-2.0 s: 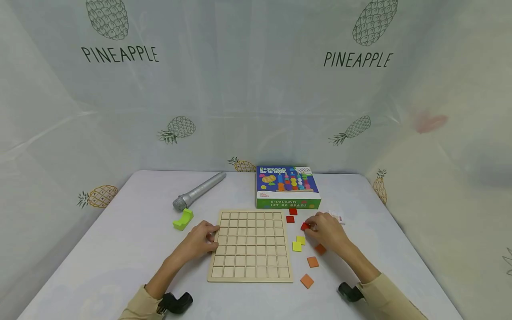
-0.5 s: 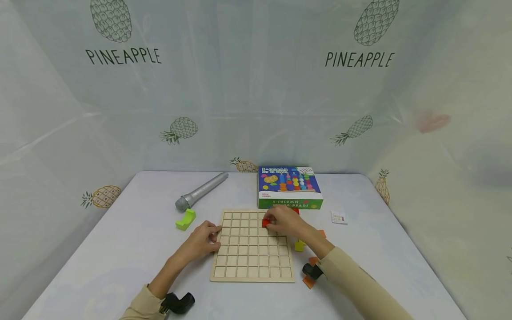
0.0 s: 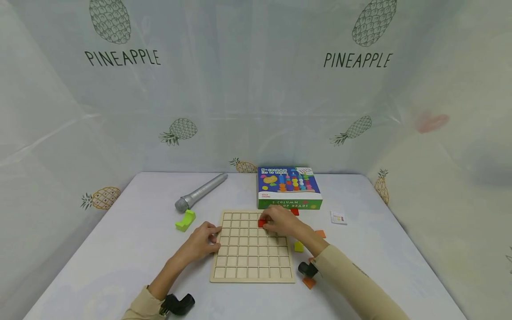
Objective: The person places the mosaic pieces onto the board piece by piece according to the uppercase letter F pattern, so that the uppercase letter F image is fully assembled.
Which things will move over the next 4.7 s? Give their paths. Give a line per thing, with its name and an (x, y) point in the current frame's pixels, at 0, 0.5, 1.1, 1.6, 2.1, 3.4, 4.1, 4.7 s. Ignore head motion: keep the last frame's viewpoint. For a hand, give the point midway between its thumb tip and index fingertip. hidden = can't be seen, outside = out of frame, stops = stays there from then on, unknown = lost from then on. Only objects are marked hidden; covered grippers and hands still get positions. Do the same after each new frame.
red square mosaic tile: (291, 219) (291, 219) (291, 219) (292, 221) (292, 221) (260, 221) (253, 223) (253, 222)
right hand: (263, 227) (264, 226) (292, 221) (295, 224) (295, 224) (262, 224) (254, 225) (254, 226)

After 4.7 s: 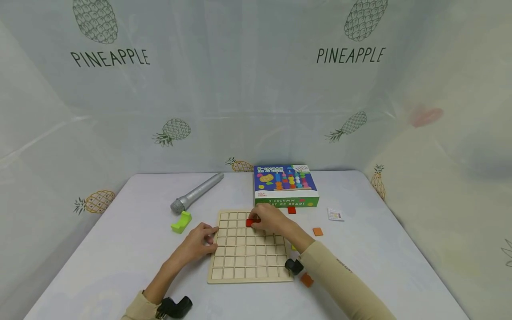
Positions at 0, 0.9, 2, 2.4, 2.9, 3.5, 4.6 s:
red square mosaic tile: (291, 210) (291, 210) (293, 216) (292, 217) (276, 218) (247, 222) (240, 222)
right hand: (251, 226) (282, 214) (295, 219) (294, 221) (277, 223) (247, 226) (240, 227)

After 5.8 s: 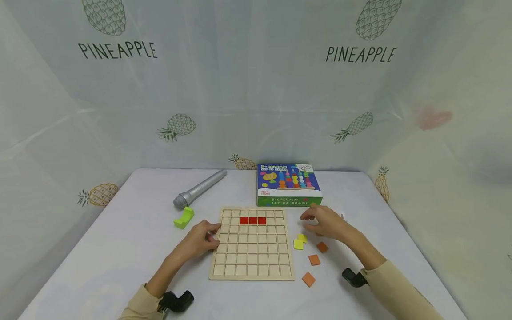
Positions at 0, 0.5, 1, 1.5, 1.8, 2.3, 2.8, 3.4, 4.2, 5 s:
orange square mosaic tile: hidden (320, 231) (320, 232) (320, 232) (319, 229) (296, 225) (265, 228) (248, 228) (243, 229) (243, 228)
right hand: (305, 226) (324, 236) (325, 237) (326, 236) (324, 234) (299, 230) (266, 231) (249, 231) (244, 231) (280, 228)

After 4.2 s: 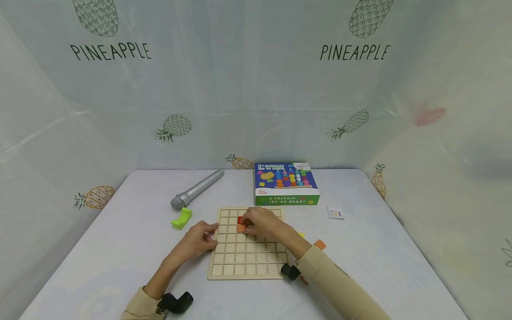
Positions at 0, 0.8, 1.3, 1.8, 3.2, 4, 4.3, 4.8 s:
orange square mosaic tile: (320, 244) (320, 244) (320, 244) (320, 245) (315, 238) (266, 234) (250, 237) (242, 236)
right hand: (242, 231) (278, 226) (321, 245) (325, 250) (321, 244) (267, 239) (252, 240) (243, 239)

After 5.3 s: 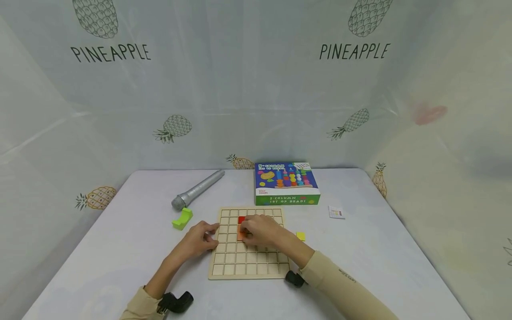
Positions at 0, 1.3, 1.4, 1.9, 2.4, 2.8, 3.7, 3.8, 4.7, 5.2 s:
orange square mosaic tile: (313, 257) (313, 257) (313, 257) (313, 257) (313, 257) (313, 259) (312, 257) (311, 253) (267, 245) (248, 246)
right hand: (242, 239) (274, 234) (276, 235) (313, 252) (319, 262) (319, 264) (319, 262) (318, 260) (272, 249) (251, 249)

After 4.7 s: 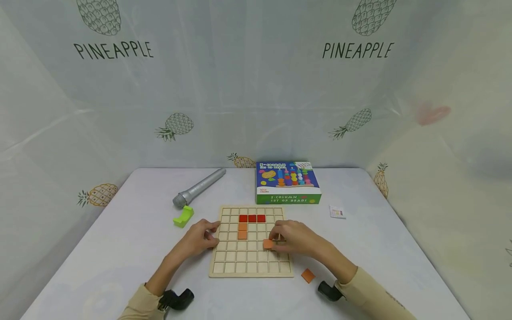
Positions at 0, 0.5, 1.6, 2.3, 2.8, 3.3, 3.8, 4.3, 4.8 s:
orange square mosaic tile: (268, 244) (249, 244) (242, 245) stops
right hand: (272, 248) (251, 248) (245, 249) (246, 242) (248, 241) (287, 250) (308, 278) (312, 275) (311, 275)

